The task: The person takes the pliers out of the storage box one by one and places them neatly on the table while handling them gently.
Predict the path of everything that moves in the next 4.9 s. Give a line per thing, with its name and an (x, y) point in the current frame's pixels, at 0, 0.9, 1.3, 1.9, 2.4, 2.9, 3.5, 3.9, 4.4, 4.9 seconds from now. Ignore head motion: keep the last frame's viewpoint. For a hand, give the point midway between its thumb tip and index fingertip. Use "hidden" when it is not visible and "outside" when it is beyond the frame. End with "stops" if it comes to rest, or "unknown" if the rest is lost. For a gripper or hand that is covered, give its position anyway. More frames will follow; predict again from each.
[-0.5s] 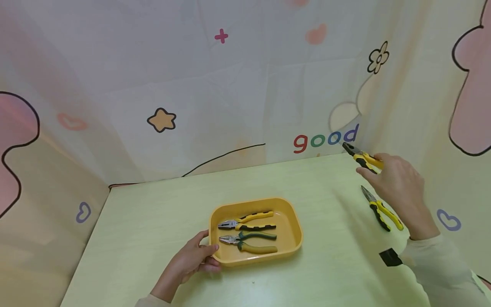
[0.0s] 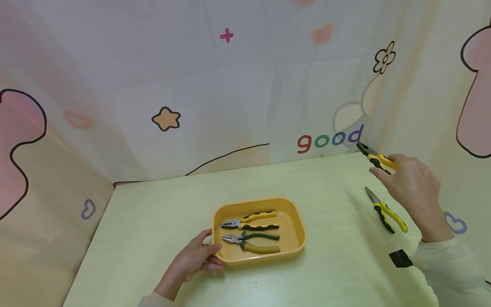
yellow and black combination pliers: (382, 161) (394, 163) (395, 161) (393, 162) (390, 168) (387, 174) (384, 183) (381, 188) (376, 194) (372, 199)
right hand: (373, 165) (384, 164) (386, 163) (384, 164) (381, 169) (378, 175) (376, 182) (373, 187) (369, 192) (364, 196)

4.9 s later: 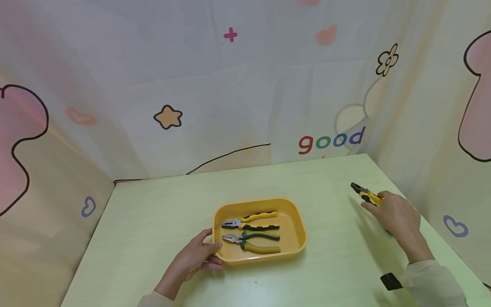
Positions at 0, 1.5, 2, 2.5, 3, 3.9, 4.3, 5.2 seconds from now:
yellow and black combination pliers: (373, 200) (366, 206) (365, 206) (365, 206) (364, 206) (362, 208) stops
right hand: (365, 198) (359, 206) (358, 206) (358, 206) (357, 206) (356, 209) (356, 211) (355, 213)

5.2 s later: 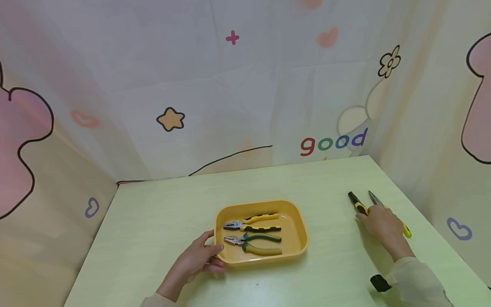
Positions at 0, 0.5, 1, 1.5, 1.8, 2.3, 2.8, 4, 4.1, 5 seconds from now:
right hand: (358, 215) (357, 216) (355, 218) (356, 218) (356, 218) (356, 217) (357, 211) (359, 195) (359, 193) (360, 172)

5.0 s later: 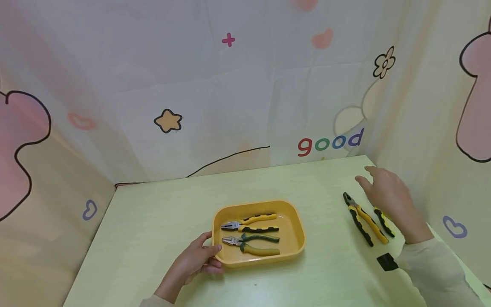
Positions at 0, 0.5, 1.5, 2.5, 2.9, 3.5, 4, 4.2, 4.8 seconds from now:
right hand: (356, 172) (359, 159) (348, 157) (316, 162) (302, 164) (286, 168) (274, 173) (269, 174) (258, 180)

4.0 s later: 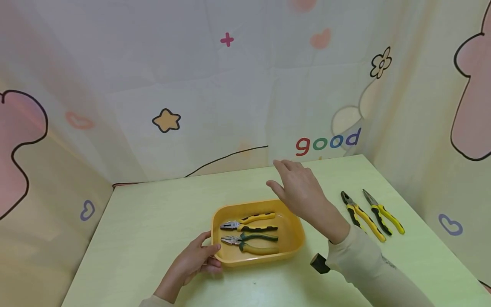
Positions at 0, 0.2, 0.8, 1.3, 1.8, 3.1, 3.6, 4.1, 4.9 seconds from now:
right hand: (273, 172) (268, 174) (257, 179) (248, 185) (249, 196) (253, 210) (254, 213) (255, 215) (257, 219)

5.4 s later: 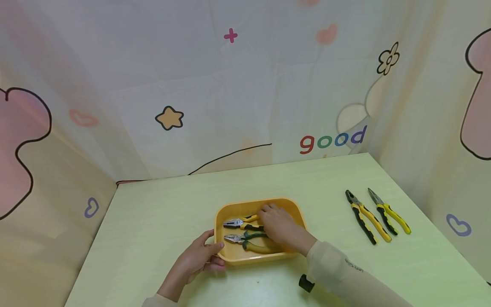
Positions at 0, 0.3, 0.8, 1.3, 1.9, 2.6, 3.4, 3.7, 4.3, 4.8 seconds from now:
right hand: (262, 215) (260, 216) (260, 217) (261, 217) (263, 218) (262, 224) (254, 225) (255, 225) stops

